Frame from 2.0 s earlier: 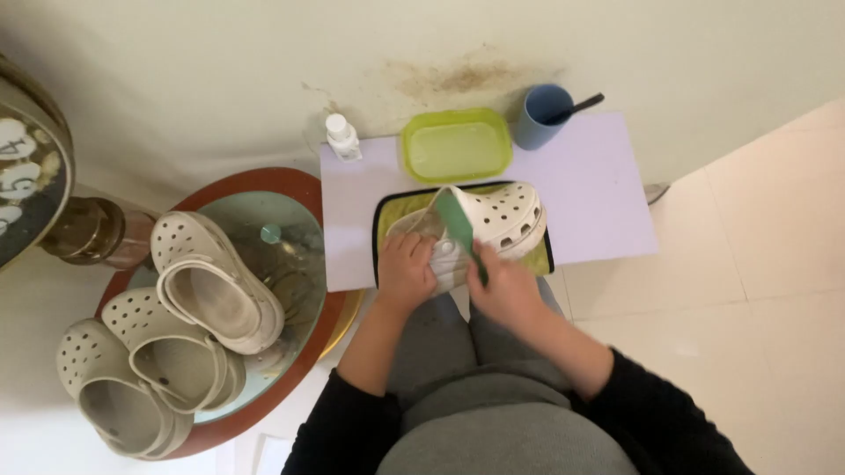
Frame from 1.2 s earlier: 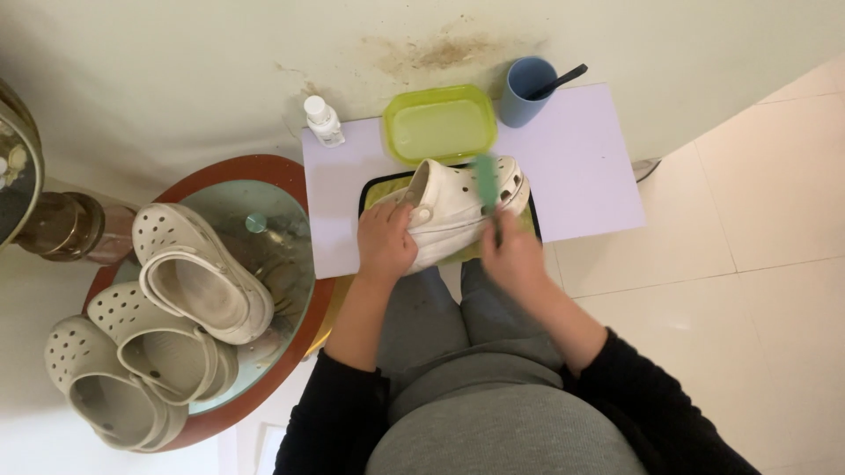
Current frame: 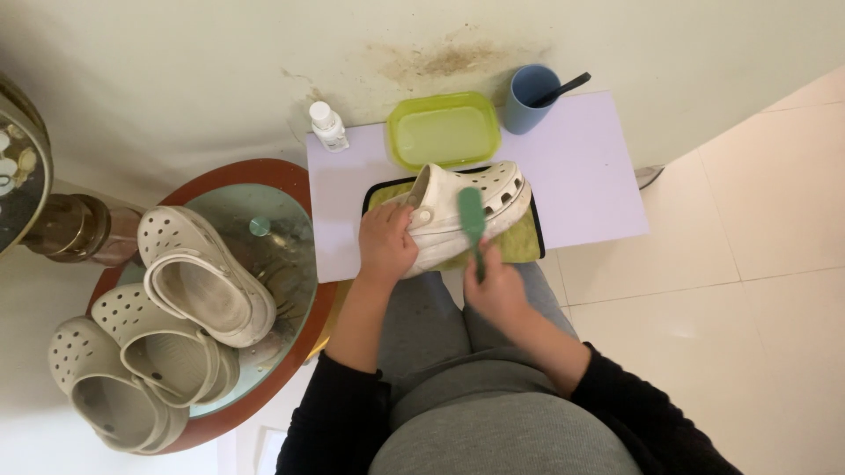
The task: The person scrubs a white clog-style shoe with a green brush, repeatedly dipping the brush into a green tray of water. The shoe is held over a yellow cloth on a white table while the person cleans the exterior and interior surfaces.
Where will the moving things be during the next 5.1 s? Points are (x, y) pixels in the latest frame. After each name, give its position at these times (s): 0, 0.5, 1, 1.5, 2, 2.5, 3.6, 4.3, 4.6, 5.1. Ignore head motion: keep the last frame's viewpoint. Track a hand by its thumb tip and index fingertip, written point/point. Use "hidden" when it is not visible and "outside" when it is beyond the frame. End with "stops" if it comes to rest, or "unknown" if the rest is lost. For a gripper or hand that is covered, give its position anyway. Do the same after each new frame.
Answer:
green scrub brush: (474, 230) (481, 223) (507, 197) (461, 127) (445, 135) (452, 141) (495, 202) (517, 194) (459, 238) (454, 234)
right hand: (461, 263)/(471, 254) (472, 259)/(480, 243) (513, 234)/(517, 213) (468, 143)/(473, 132) (465, 142)/(457, 131) (471, 147)/(464, 135) (513, 236)/(510, 230) (522, 222)/(525, 219) (470, 267)/(473, 270) (466, 265)/(469, 261)

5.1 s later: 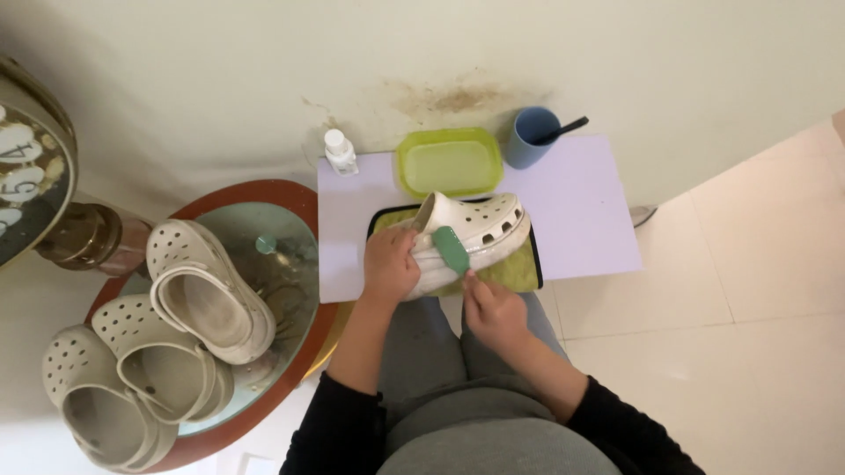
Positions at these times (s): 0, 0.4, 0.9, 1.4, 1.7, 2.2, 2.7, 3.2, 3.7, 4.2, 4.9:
green scrub brush: (457, 260) (467, 237) (462, 227) (453, 230) (446, 261) (442, 269) (441, 278) (447, 279) (454, 264) (466, 249) (456, 250)
right hand: (467, 291)/(470, 286) (469, 275)/(477, 257) (461, 268)/(470, 243) (457, 265)/(460, 251) (455, 300)/(456, 280) (455, 309)/(452, 288) (456, 316)/(452, 295) (462, 312)/(461, 295) (464, 303)/(463, 284) (470, 289)/(474, 266) (465, 288)/(466, 266)

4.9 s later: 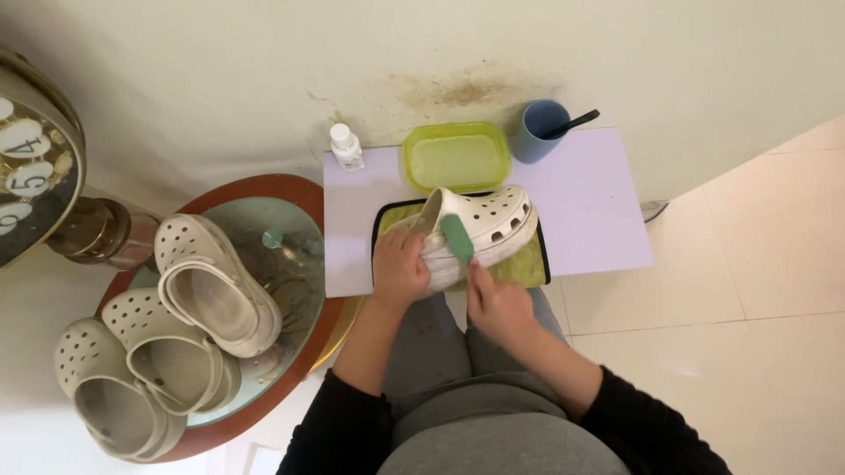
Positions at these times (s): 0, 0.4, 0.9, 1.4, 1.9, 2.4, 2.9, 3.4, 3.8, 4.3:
green scrub brush: (462, 247) (454, 239) (465, 226) (469, 200) (480, 221) (495, 242) (473, 259) (478, 257) (476, 266) (491, 258)
left hand: (416, 250)/(422, 240) (417, 249)/(425, 240) (427, 267)/(434, 250) (425, 267)/(434, 251) (425, 266)/(431, 249) (422, 257)/(428, 247) (415, 249)/(422, 239) (410, 238)/(418, 229) stops
right hand: (471, 285)/(472, 263) (463, 280)/(463, 254) (476, 265)/(475, 241) (476, 225)/(476, 214) (483, 250)/(487, 237) (501, 278)/(506, 257) (487, 292)/(487, 283) (493, 286)/(491, 284) (485, 293)/(485, 293) (497, 287)/(494, 283)

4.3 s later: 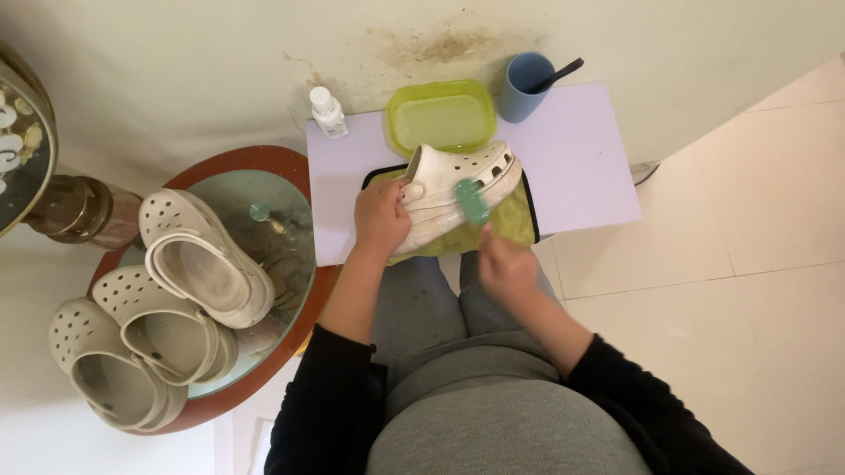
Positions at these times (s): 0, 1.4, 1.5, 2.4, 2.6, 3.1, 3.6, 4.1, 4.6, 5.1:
green scrub brush: (478, 212) (510, 187) (517, 185) (472, 207) (514, 178) (500, 176) (461, 199) (447, 204) (473, 200) (480, 194)
right hand: (485, 241)/(482, 237) (521, 216)/(519, 210) (516, 216)/(516, 210) (485, 238)/(483, 235) (516, 207)/(517, 202) (513, 205)/(512, 200) (473, 207)/(474, 199) (461, 207)/(464, 203) (478, 200)/(481, 194) (489, 193)/(490, 185)

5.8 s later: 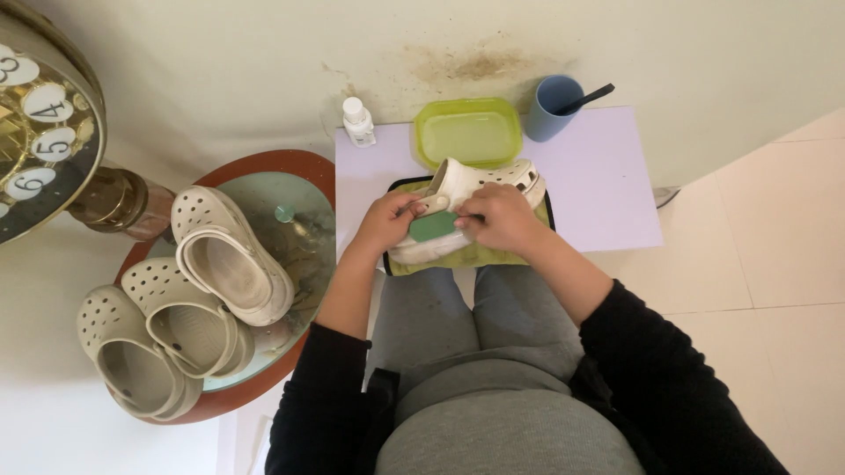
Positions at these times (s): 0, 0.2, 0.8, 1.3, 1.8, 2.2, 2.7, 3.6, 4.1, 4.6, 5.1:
green scrub brush: (444, 223) (499, 208) (502, 205) (494, 209) (488, 206) (449, 215) (438, 217) (432, 225) (523, 205) (470, 217) (497, 208)
right hand: (458, 223)/(463, 220) (511, 208)/(512, 200) (515, 205)/(517, 198) (507, 209)/(507, 201) (501, 209)/(502, 201) (469, 216)/(471, 212) (453, 217)/(458, 214) (445, 226)/(449, 223) (534, 207)/(542, 204) (481, 220)/(485, 214) (510, 209)/(516, 204)

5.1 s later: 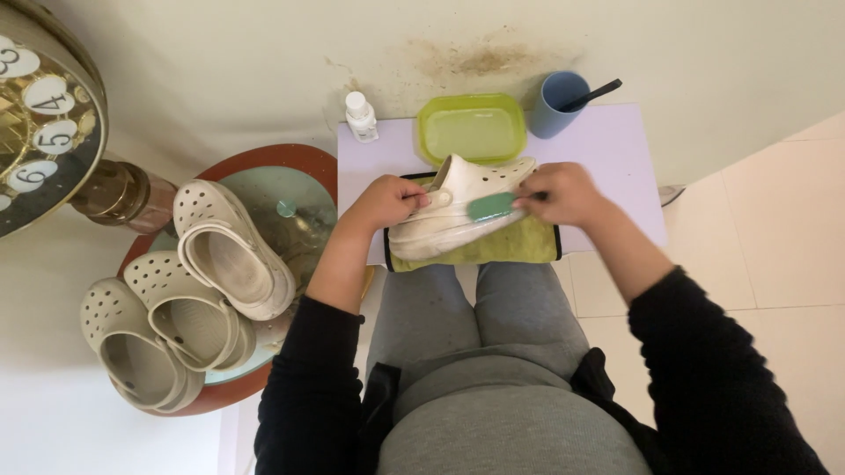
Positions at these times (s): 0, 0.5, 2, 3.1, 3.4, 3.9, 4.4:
green scrub brush: (503, 203) (515, 209) (545, 194) (429, 222) (510, 207) (455, 218) (448, 220)
right hand: (515, 204)/(522, 199) (527, 211)/(533, 203) (561, 193)/(571, 186) (443, 226)/(447, 217) (525, 207)/(527, 200) (468, 216)/(474, 213) (457, 219)/(466, 216)

